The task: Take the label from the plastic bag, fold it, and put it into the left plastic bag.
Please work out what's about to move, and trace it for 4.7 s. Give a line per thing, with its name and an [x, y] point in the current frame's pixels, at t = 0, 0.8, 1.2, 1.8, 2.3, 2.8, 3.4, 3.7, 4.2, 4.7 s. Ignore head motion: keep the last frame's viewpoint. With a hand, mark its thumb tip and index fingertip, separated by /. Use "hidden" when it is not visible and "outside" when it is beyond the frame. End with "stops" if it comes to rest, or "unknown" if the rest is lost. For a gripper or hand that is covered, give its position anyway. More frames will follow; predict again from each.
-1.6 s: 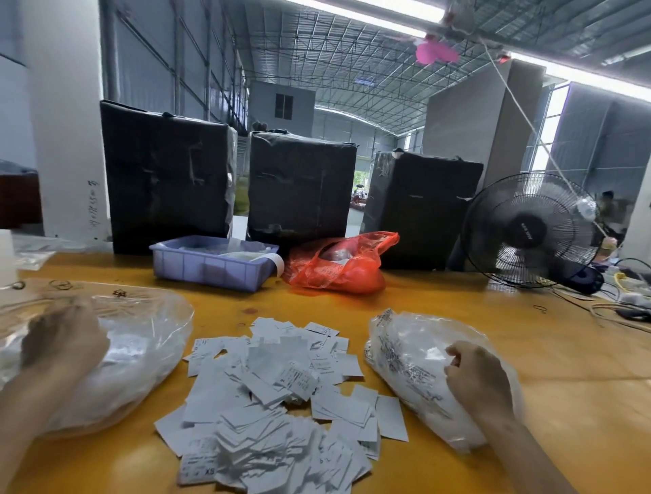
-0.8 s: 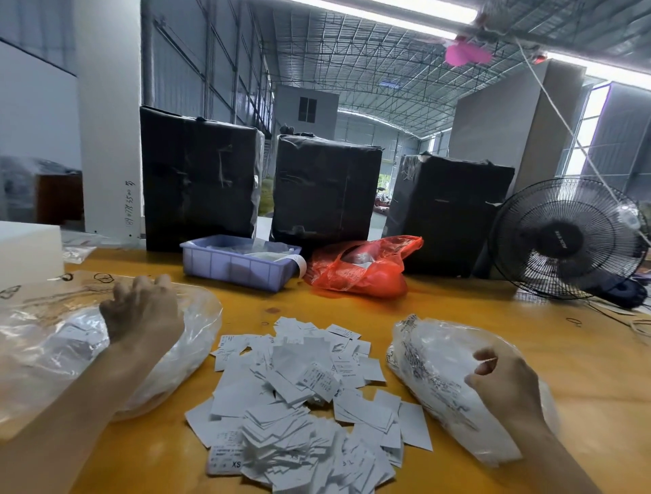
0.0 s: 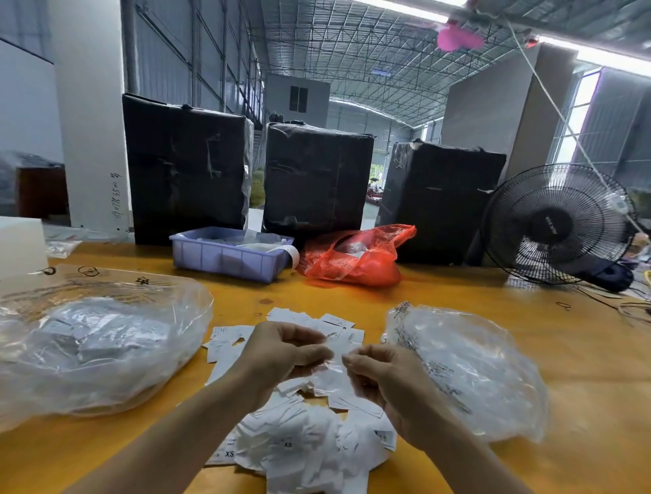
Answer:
white printed paper label: hidden hidden hidden [329, 354] [340, 360] [332, 352] [340, 356] [343, 353] [347, 350] [340, 341]
small clear plastic sleeve: [338, 359] [335, 355] [308, 347] [296, 345] [306, 342] [317, 354] [327, 354] [325, 346] [329, 344] [326, 364]
left hand: [328, 356]/[325, 344] [308, 351]/[302, 350] [301, 332]/[295, 342] [293, 353]/[286, 335] [292, 337]/[303, 338] [320, 368]/[304, 344] [330, 351]/[324, 353] [317, 341]/[315, 341] [316, 333]/[316, 334] [323, 364]/[320, 362]
right hand: [339, 358]/[343, 368] [369, 348]/[362, 343] [335, 381]/[347, 363] [324, 368]/[332, 367] [341, 351]/[341, 361] [322, 337]/[316, 352] [328, 343]/[325, 348] [330, 339]/[333, 350] [344, 340]/[345, 339] [334, 340]/[335, 351]

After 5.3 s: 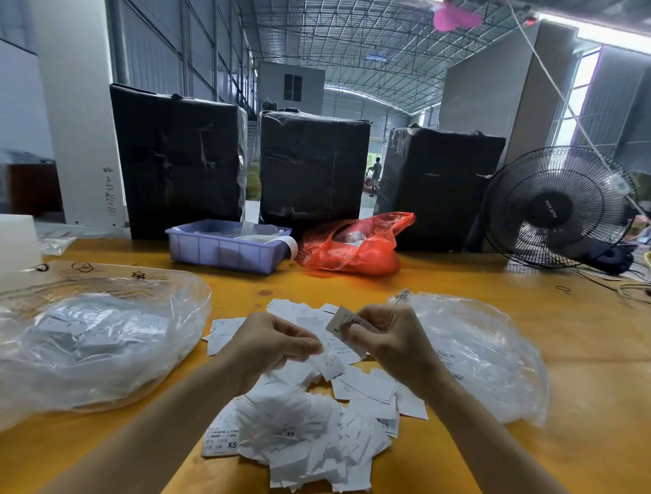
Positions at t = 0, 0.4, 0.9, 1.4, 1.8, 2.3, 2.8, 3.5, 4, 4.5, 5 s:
white printed paper label: [347, 327] [341, 336] [345, 335] [344, 337] [345, 338] [338, 358] [309, 357] [313, 350] [314, 324] hidden hidden
small clear plastic sleeve: [325, 356] [327, 357] [329, 358] [330, 359] [330, 360] [325, 362] [309, 357] [313, 350] [314, 324] hidden hidden
left hand: [324, 351]/[319, 347] [327, 353]/[320, 349] [329, 355]/[324, 351] [329, 356]/[324, 353] [331, 359]/[326, 353] [334, 350]/[329, 355] [325, 324]/[322, 334] [326, 307]/[329, 328] [309, 335]/[306, 332] [94, 325]/[80, 315] [221, 291]/[205, 260]
right hand: [344, 326]/[342, 335] [338, 339]/[339, 347] [339, 337]/[341, 344] [339, 338]/[341, 346] [338, 339]/[341, 347] [325, 373]/[328, 330] [321, 344]/[320, 339] [323, 333]/[323, 330] [366, 316]/[365, 311] [447, 339]/[458, 356] [435, 330]/[452, 343]

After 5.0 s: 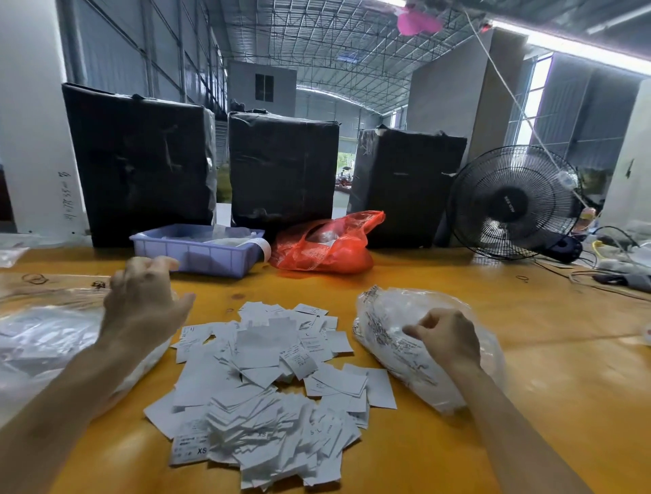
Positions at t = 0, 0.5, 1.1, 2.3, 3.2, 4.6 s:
white printed paper label: hidden hidden hidden hidden [312, 341] [303, 330]
small clear plastic sleeve: hidden hidden [304, 318] [286, 343] [274, 334] [289, 341]
left hand: [188, 297]/[170, 266] [283, 330]/[277, 303] [298, 301]/[312, 303] [284, 290]/[287, 321] [276, 329]/[257, 327] [294, 341]/[293, 346]
right hand: [403, 324]/[419, 334] [428, 331]/[444, 339] [308, 310]/[308, 338] [290, 337]/[287, 352] [296, 350]/[313, 353] [303, 322]/[301, 325]

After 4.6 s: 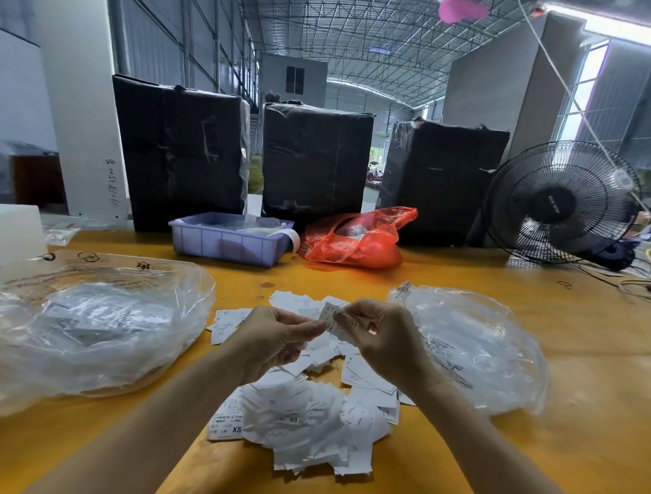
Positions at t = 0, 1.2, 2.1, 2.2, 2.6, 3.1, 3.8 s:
white printed paper label: [337, 321] [325, 347] [326, 325] [328, 325] [328, 336] [316, 343] [321, 325]
small clear plastic sleeve: [322, 331] [323, 345] [326, 325] [328, 325] [328, 336] [316, 343] [321, 325]
left hand: [328, 332]/[326, 337] [336, 318]/[332, 329] [321, 312]/[319, 313] [324, 317]/[320, 320] [325, 318]/[319, 329] [322, 307]/[313, 317] [320, 316]/[316, 323]
right hand: [337, 313]/[334, 316] [321, 354]/[332, 315] [333, 323]/[337, 290] [339, 320]/[340, 288] [333, 323]/[330, 305] [326, 328]/[325, 318] [337, 315]/[335, 315]

